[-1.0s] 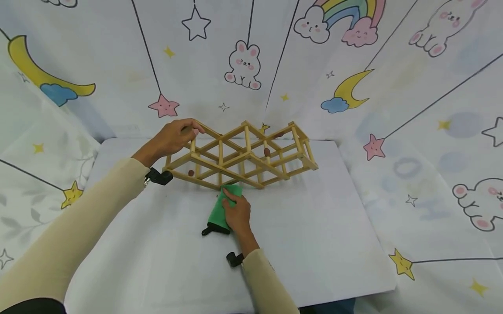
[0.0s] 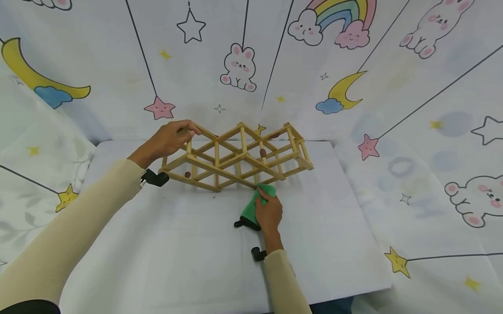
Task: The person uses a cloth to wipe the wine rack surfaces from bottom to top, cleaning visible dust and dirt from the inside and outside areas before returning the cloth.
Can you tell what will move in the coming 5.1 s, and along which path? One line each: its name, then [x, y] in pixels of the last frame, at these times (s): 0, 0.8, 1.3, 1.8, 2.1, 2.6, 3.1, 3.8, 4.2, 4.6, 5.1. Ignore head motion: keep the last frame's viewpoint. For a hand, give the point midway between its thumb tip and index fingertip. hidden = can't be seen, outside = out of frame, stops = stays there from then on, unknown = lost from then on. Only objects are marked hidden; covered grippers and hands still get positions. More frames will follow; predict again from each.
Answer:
green cloth with black trim: [258, 207] [253, 201] [273, 198] [264, 204] [277, 193] [306, 163] [304, 174] [286, 200] [292, 212] [287, 228] [285, 231]
left hand: [198, 134] [199, 135] [200, 134] [200, 132] [196, 129] [197, 154] [191, 147] [184, 132] [195, 136] [229, 160] [229, 157]
right hand: [256, 192] [254, 189] [274, 186] [265, 189] [274, 180] [304, 150] [300, 161] [280, 188] [286, 198] [280, 212] [276, 219]

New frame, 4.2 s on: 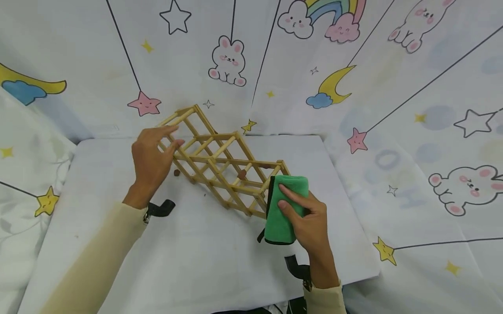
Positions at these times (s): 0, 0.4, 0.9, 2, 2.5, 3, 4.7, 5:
green cloth with black trim: [285, 209] [280, 225] [278, 228] [301, 219] [301, 217] [302, 214] [284, 199] [304, 180]
left hand: [184, 134] [220, 158] stops
right hand: [279, 195] [272, 209] [269, 217] [294, 209] unknown

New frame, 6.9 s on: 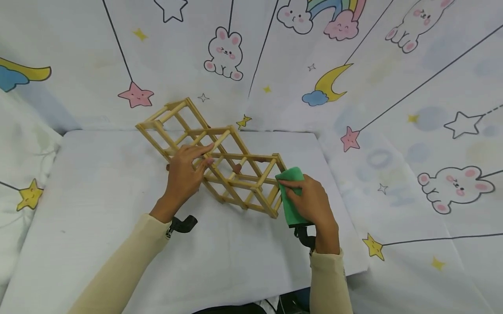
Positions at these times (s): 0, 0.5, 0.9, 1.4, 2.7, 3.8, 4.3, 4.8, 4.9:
green cloth with black trim: [295, 197] [289, 187] [289, 184] [294, 191] [298, 201] [287, 175] [286, 192] [282, 186] [288, 177]
right hand: [283, 183] [279, 176] [281, 174] [282, 175] [287, 189] [279, 165] [275, 181] [276, 168] [279, 163]

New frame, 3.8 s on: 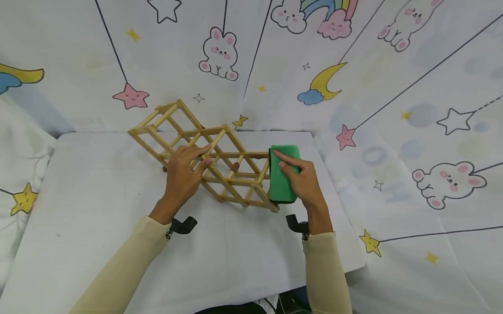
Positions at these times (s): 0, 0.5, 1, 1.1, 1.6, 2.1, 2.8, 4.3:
green cloth with black trim: [284, 174] [282, 191] [278, 185] [285, 176] [304, 188] [298, 190] [291, 214] [283, 188]
right hand: [275, 164] [272, 180] [272, 167] [276, 162] [293, 168] [290, 177] [284, 199] [278, 171]

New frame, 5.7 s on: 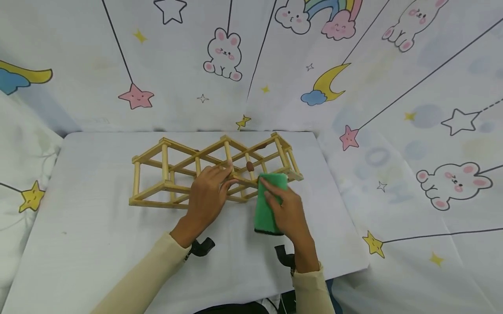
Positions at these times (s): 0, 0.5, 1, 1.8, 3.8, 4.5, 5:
green cloth with black trim: [271, 203] [277, 189] [271, 194] [262, 202] hidden [257, 134] [245, 148]

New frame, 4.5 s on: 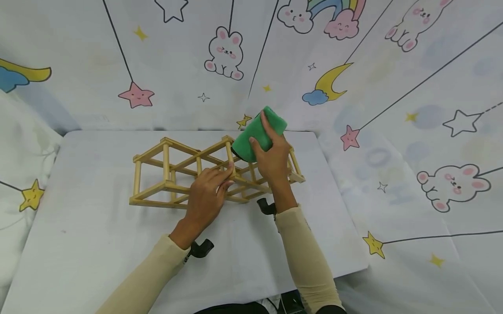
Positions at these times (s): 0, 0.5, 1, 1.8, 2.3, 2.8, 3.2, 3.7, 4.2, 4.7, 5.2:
green cloth with black trim: [259, 134] [246, 148] [248, 152] [261, 129] [249, 129] [241, 138] [260, 139] [251, 144] [242, 145] [258, 154] [253, 157]
right hand: [255, 126] [240, 141] [240, 142] [256, 126] [243, 128] [239, 134] [251, 135] [241, 140] [238, 138] [264, 137] [257, 137]

